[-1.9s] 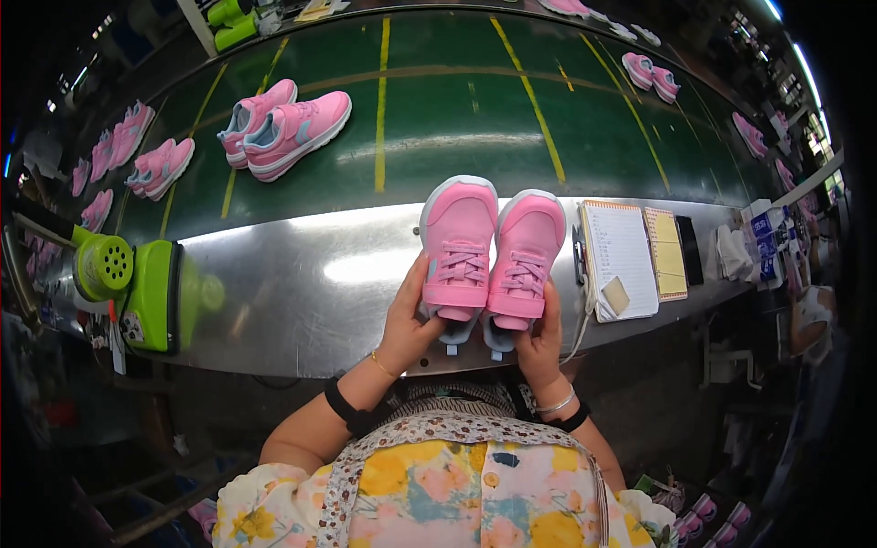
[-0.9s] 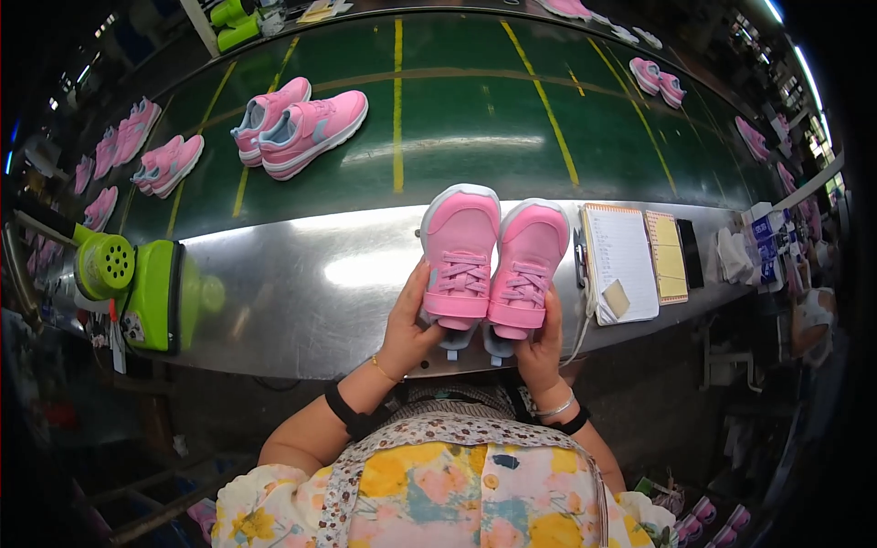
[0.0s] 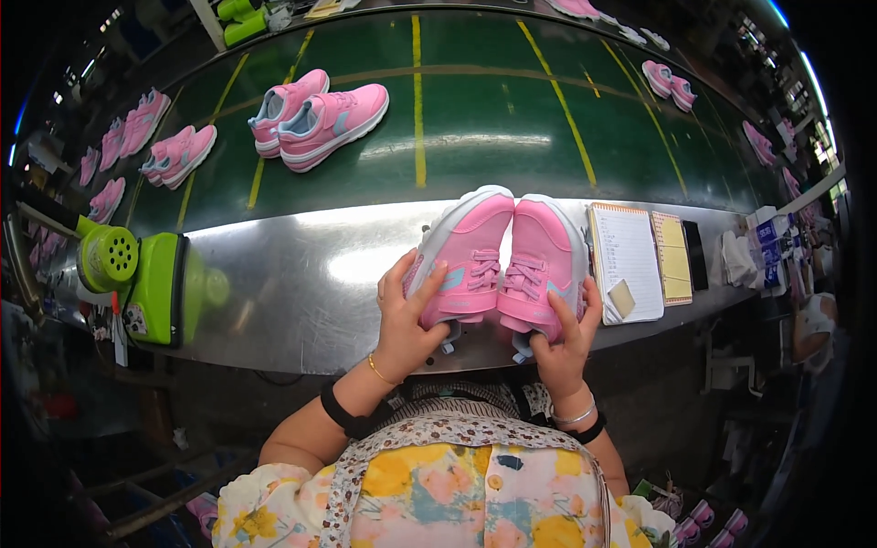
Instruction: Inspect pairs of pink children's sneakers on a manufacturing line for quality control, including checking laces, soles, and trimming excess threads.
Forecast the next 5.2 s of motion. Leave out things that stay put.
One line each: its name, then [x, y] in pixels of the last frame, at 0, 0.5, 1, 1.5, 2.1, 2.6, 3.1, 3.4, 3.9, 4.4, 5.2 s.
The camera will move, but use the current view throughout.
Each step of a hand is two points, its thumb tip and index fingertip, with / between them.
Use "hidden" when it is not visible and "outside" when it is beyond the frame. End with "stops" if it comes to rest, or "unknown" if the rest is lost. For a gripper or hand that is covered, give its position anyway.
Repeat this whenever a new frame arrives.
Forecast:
pink children's sneaker (left shoe): [462, 263] [450, 264] [437, 266] [431, 278] [415, 266] [396, 280] [390, 279] [387, 252] [396, 246] [390, 254] [302, 226]
pink children's sneaker (right shoe): [543, 270] [535, 270] [523, 273] [518, 285] [497, 277] [484, 292] [474, 292] [496, 267] [467, 261] [457, 270] [485, 255]
left hand: [435, 322]/[444, 266] [429, 327]/[444, 281] [416, 324]/[421, 275] [406, 304]/[425, 281] [401, 309]/[395, 258] [370, 249]/[384, 244] [375, 258]/[382, 244] [353, 236]/[387, 233] [364, 236]/[400, 236] [356, 239]/[395, 238] [296, 247]/[307, 226]
right hand: [544, 333]/[550, 293] [534, 337]/[532, 304] [521, 334]/[536, 295] [535, 315]/[513, 291] [508, 324]/[527, 282] [536, 277]/[521, 269] [502, 282]/[500, 267] [513, 267]/[486, 260] [483, 262]/[459, 252] [474, 266]/[449, 256] [485, 285]/[491, 262]

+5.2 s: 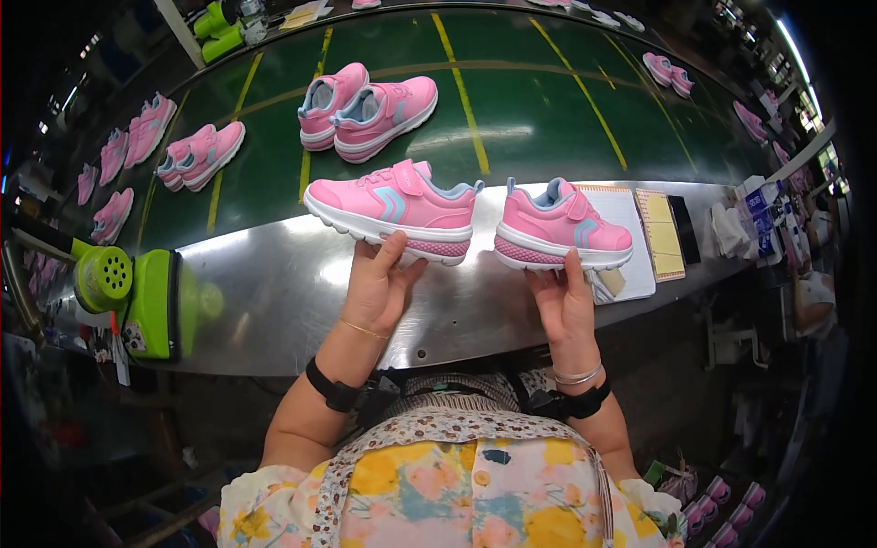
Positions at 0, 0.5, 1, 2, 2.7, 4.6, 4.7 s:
pink children's sneaker (left shoe): [393, 210] [393, 212] [388, 215] [381, 265] [399, 308] [367, 280] [366, 281]
pink children's sneaker (right shoe): [562, 227] [552, 232] [542, 233] [519, 285] [471, 314] [434, 286] [433, 286]
left hand: [395, 229]/[391, 211] [394, 233]/[390, 212] [387, 236]/[384, 213] [326, 251]/[398, 242] [340, 281]/[410, 280] [327, 244]/[382, 251] [327, 243]/[382, 251]
right hand: [570, 251]/[563, 234] [561, 257]/[560, 239] [551, 259]/[549, 241] [573, 281]/[500, 266] [518, 308]/[453, 297] [475, 263]/[424, 267] [475, 263]/[423, 267]

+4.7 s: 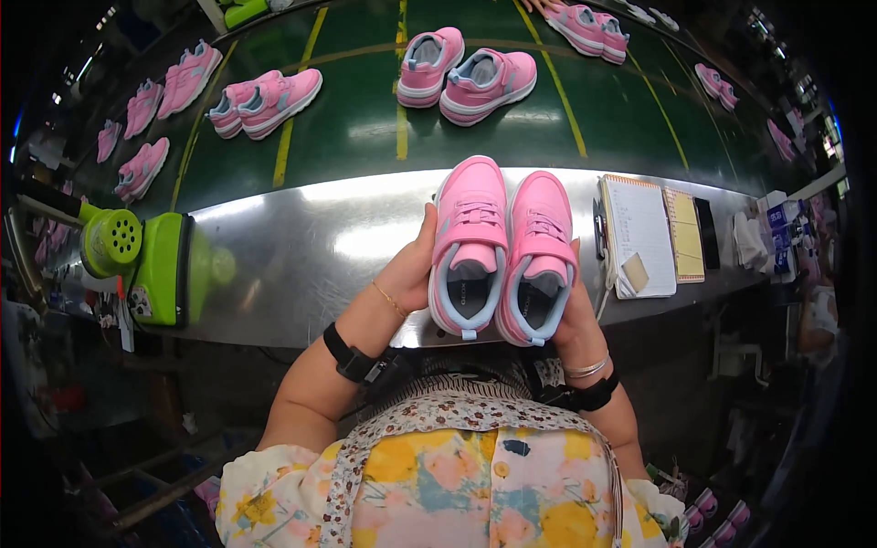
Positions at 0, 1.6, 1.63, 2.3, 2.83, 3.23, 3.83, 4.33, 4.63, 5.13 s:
pink children's sneaker (left shoe): [469, 247] [445, 248] [445, 250] [460, 262] [588, 168] [580, 166] [577, 101] [606, 74] stops
pink children's sneaker (right shoe): [537, 258] [505, 258] [504, 261] [517, 252] [528, 216] [521, 214] [625, 123] [662, 92] stops
larger pink sneaker (left shoe): [429, 66] [429, 66] [429, 66] [429, 66] [429, 66] [429, 66] [429, 66] [426, 59] [372, 149] [345, 269]
larger pink sneaker (right shoe): [488, 85] [488, 85] [488, 85] [488, 85] [488, 85] [488, 85] [488, 85] [492, 72] [439, 164] [418, 261]
left hand: [431, 203]/[484, 218] [410, 244]/[413, 217] [411, 250]/[414, 223] [423, 284]/[420, 254] [358, 289]/[358, 277] [358, 293]/[355, 282] [352, 300]/[351, 290] [347, 305]/[346, 290] [335, 298]/[337, 288] [358, 299]/[346, 245]
right hand: [582, 238]/[527, 238] [535, 252]/[543, 236] [536, 253]/[546, 235] [469, 339]/[482, 301] [606, 277]/[579, 212] [563, 273]/[548, 208] [595, 136]/[614, 106] [425, 93]/[448, 79] [384, 177]/[420, 165] [423, 303]/[449, 260]

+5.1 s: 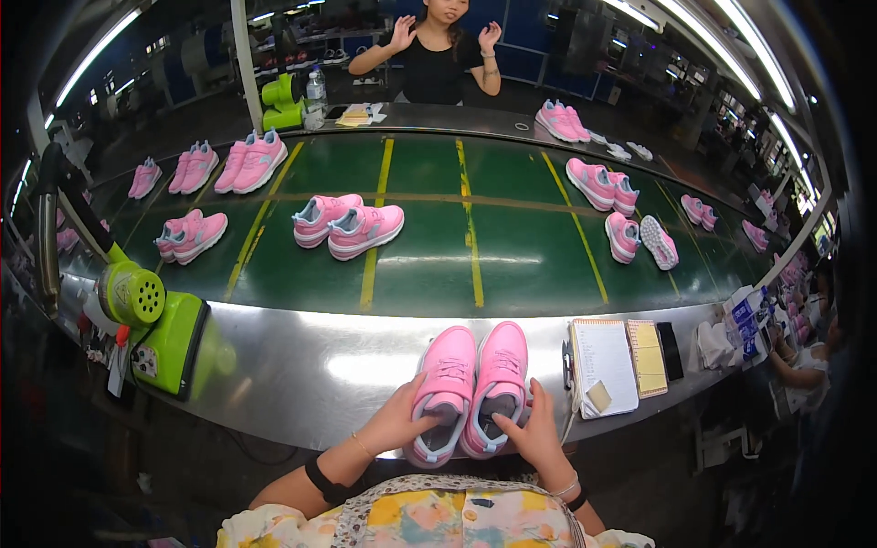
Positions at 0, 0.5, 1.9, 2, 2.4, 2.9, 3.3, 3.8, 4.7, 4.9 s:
larger pink sneaker (left shoe): [444, 392] [428, 365] [419, 355] [416, 356] [410, 352] [387, 353] [372, 369] [367, 370] [355, 370] [355, 371]
larger pink sneaker (right shoe): [497, 388] [523, 370] [492, 365] [489, 365] [489, 363] [469, 360] [463, 379] [454, 383] stops
left hand: [438, 420]/[424, 373] [415, 395]/[426, 373] [406, 416]/[390, 352] [404, 417]/[388, 354] [394, 410]/[386, 354] [386, 408]/[384, 360] [352, 360]/[345, 334] [349, 359]/[356, 347] [334, 348]/[355, 348] [333, 349]/[352, 349]
right hand: [499, 422]/[521, 386] [522, 408]/[521, 382] [479, 427]/[508, 379] [476, 427]/[506, 380] [479, 428]/[503, 382] [465, 422]/[477, 382] [506, 379]/[510, 365] [476, 384]/[477, 369] [489, 368]/[476, 373] [488, 369]/[476, 374]

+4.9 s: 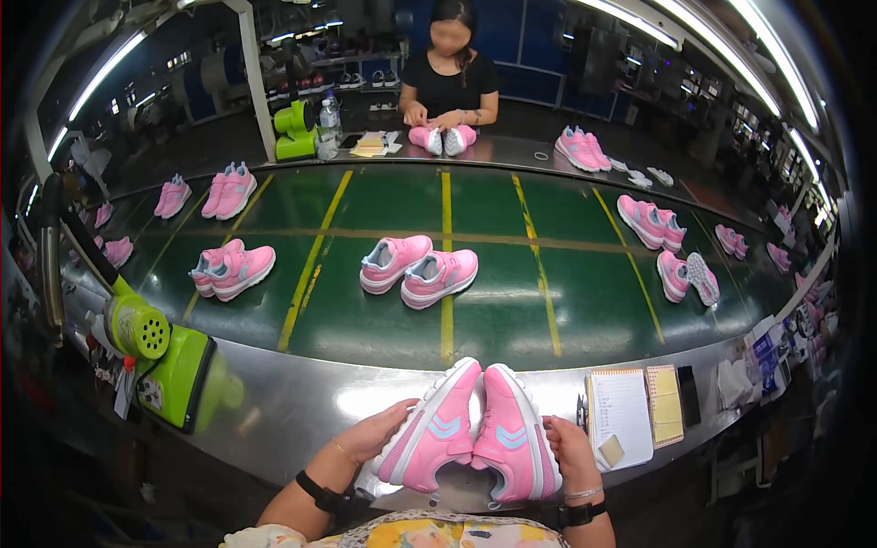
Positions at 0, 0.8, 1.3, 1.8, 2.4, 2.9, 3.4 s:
larger pink sneaker (left shoe): [432, 429] [422, 435] [418, 437] [412, 438] [403, 432] [398, 428] [392, 430]
larger pink sneaker (right shoe): [514, 436] [504, 443] [499, 446] [493, 446] [484, 442] [481, 439] [474, 442]
left hand: [408, 407]/[423, 404] [402, 405]/[417, 409] [396, 411]/[407, 412] [390, 414]/[401, 414] [383, 405]/[395, 407] [377, 405]/[391, 405] [371, 405]/[384, 406]
right hand: [555, 419]/[542, 422] [547, 424]/[535, 429] [544, 429]/[531, 433] [539, 430]/[525, 434] [526, 423]/[515, 425] [524, 422]/[513, 425] [517, 425]/[506, 428]

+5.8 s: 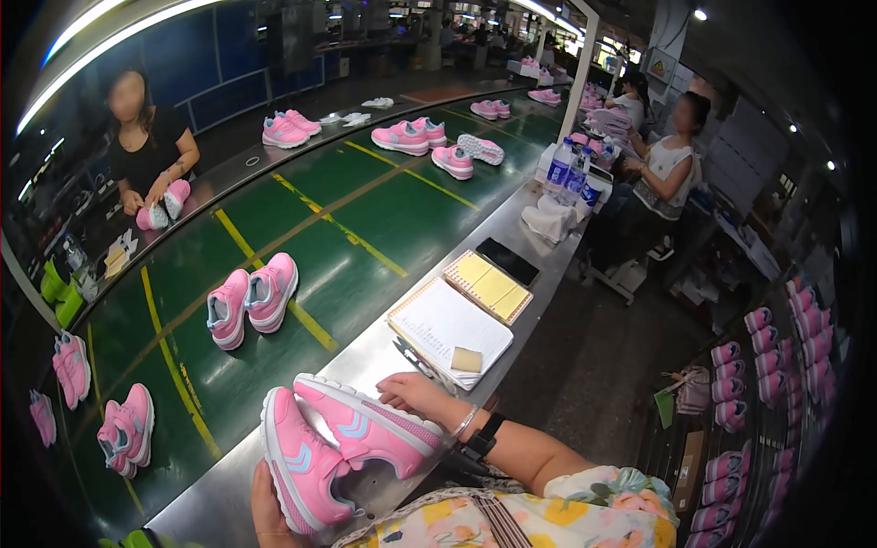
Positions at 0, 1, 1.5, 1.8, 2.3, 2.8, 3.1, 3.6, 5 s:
larger pink sneaker (left shoe): [302, 462] [295, 471] [290, 474] [290, 476] [285, 479] [276, 483] [287, 475] [290, 479] [258, 490]
larger pink sneaker (right shoe): [370, 426] [363, 436] [360, 441] [359, 441] [354, 447] [340, 450] [356, 436] [357, 442] [315, 468]
left hand: [262, 462]/[279, 454] [256, 472]/[268, 463] [261, 478]/[266, 468] [260, 481]/[264, 468] [256, 484]/[259, 472] [248, 489]/[252, 476] [261, 480]/[265, 467] [266, 485]/[270, 473] [228, 499]/[236, 485]
right hand: [383, 384]/[379, 391] [374, 396]/[370, 403] [371, 401]/[367, 407] [370, 402]/[366, 408] [364, 405]/[361, 411] [351, 412]/[347, 417] [368, 405]/[365, 409] [370, 410]/[366, 415] [313, 448]/[317, 438]

